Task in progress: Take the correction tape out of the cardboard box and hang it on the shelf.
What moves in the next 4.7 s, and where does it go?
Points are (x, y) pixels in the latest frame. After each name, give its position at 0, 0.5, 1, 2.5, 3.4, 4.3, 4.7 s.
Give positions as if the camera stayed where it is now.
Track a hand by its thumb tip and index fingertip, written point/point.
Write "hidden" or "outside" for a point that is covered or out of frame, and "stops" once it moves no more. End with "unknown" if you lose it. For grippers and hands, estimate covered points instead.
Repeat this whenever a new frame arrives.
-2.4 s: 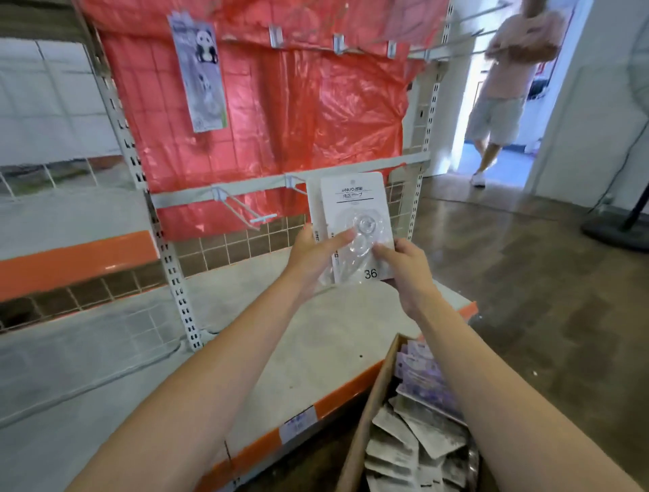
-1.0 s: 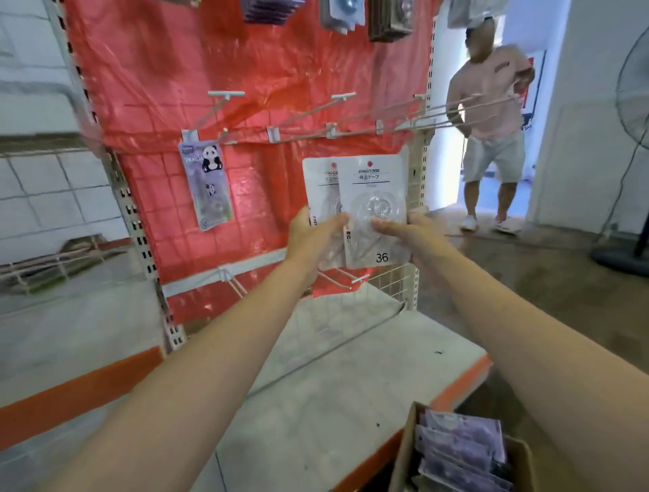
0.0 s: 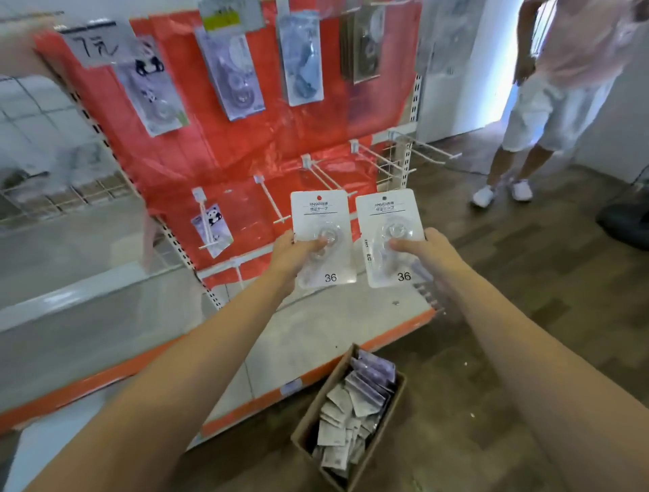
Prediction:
white correction tape pack: (391, 237) (492, 142) (509, 52) (473, 44) (470, 33) hidden hidden
white correction tape pack: (322, 238) (412, 149) (437, 80) (446, 58) (445, 60) (481, 42) (467, 34)
left hand: (325, 246)/(320, 234) (415, 157)/(410, 145) (442, 83)/(426, 77) (448, 62)/(442, 54) (450, 63)/(438, 58) (483, 45)/(469, 41) (472, 72)/(467, 76)
right hand: (385, 245)/(390, 239) (483, 152)/(496, 141) (505, 52)/(503, 48) (475, 32)/(467, 40) (469, 72)/(474, 76) (487, 43)/(479, 38) (473, 34)/(464, 39)

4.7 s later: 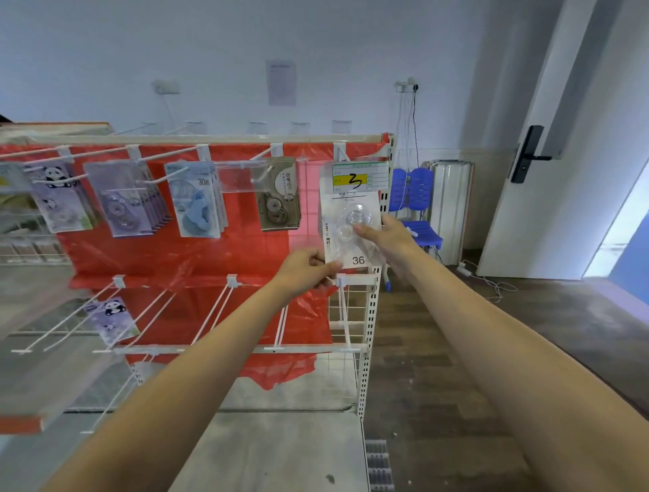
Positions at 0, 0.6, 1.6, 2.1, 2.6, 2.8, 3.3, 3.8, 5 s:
white correction tape pack: (352, 220) (339, 216) hidden hidden hidden hidden hidden hidden hidden
purple correction tape pack: hidden hidden hidden hidden outside outside outside outside (108, 481)
purple correction tape pack: hidden hidden hidden hidden outside outside outside outside (73, 469)
left hand: (340, 266)/(331, 269) (299, 315)/(294, 297) outside outside outside outside outside outside (99, 472)/(95, 464)
right hand: (349, 223)/(358, 222) (344, 232)/(353, 232) outside outside outside outside outside outside (110, 460)/(93, 468)

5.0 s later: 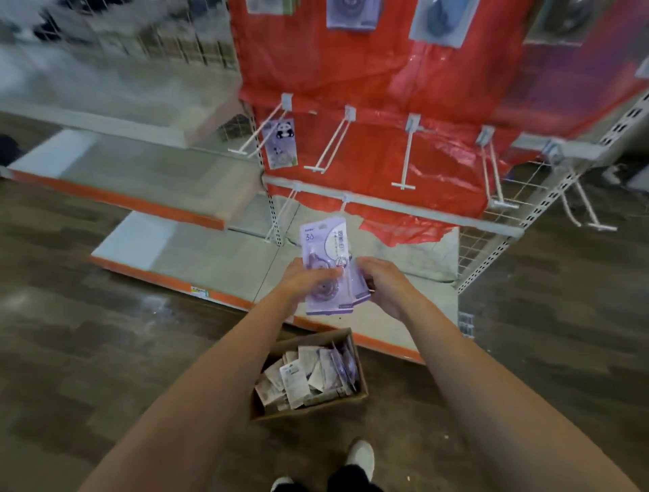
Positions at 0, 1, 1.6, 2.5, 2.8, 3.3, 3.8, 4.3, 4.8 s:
purple correction tape pack: (358, 282) (436, 141) (380, 113) outside outside outside outside outside hidden
purple correction tape pack: (327, 265) (331, 132) (261, 95) (253, 37) (278, 25) (276, 8) (276, 13) (301, 22) (318, 12)
left hand: (342, 273)/(333, 266) (326, 144)/(326, 130) (259, 104)/(255, 92) (251, 44)/(245, 35) (271, 38)/(270, 27) (268, 21)/(269, 13) (275, 20)/(269, 10) (296, 26)/(292, 22) (313, 21)/(313, 15)
right hand: (354, 267)/(348, 269) (429, 150)/(437, 144) (363, 114)/(386, 116) (326, 0)/outside outside outside outside (360, 14)/(380, 10) (359, 69)/(350, 66)

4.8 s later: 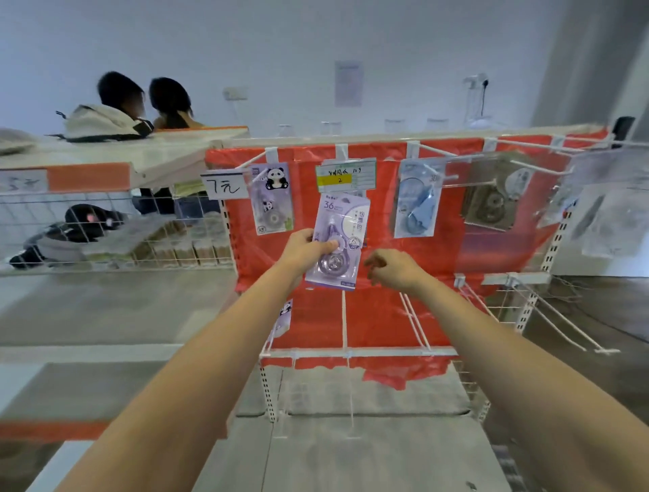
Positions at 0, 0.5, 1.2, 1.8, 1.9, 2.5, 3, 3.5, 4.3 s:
purple correction tape pack: (338, 240) (343, 234) (346, 221) (349, 213) (350, 212) (344, 223) (344, 223) hidden hidden
left hand: (337, 248)/(333, 242) (341, 245)/(339, 237) (332, 270)/(326, 272) (312, 291)/(308, 271) (313, 294)/(307, 272) (320, 351)/(322, 326) (317, 481)/(327, 453) outside outside
right hand: (376, 271)/(365, 267) (342, 253)/(353, 242) (348, 232)/(361, 232) (350, 217)/(362, 213) (355, 218)/(367, 211) (363, 329)/(370, 309) outside/(374, 486) outside outside

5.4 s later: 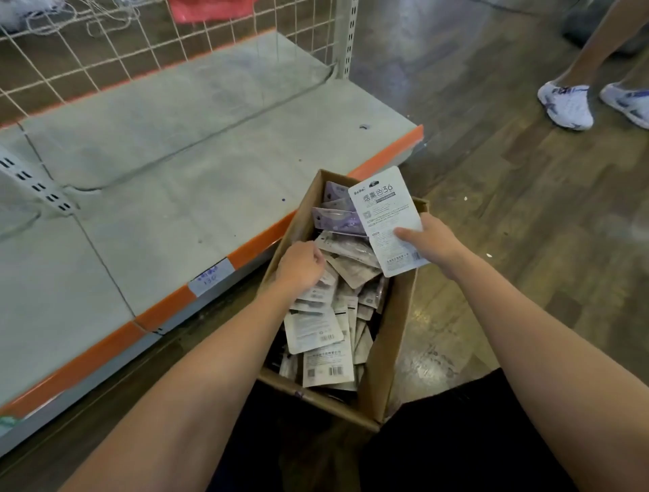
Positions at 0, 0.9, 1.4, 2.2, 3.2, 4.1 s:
olive correction tape pack: (389, 221) (373, 216) (368, 219) (308, 213) (242, 223) (215, 135)
white correction tape pack: (320, 285) (326, 282) (331, 294) (274, 225) (295, 215) (340, 103)
left hand: (319, 255)/(321, 259) (335, 292)/(322, 293) (315, 282)/(315, 283) (273, 224)/(278, 210) (270, 225)/(267, 218) (234, 140)/(225, 141)
right hand: (394, 227)/(397, 226) (379, 221)/(386, 216) (375, 223)/(384, 220) (310, 222)/(314, 216) (296, 211)/(299, 220) (336, 102)/(334, 110)

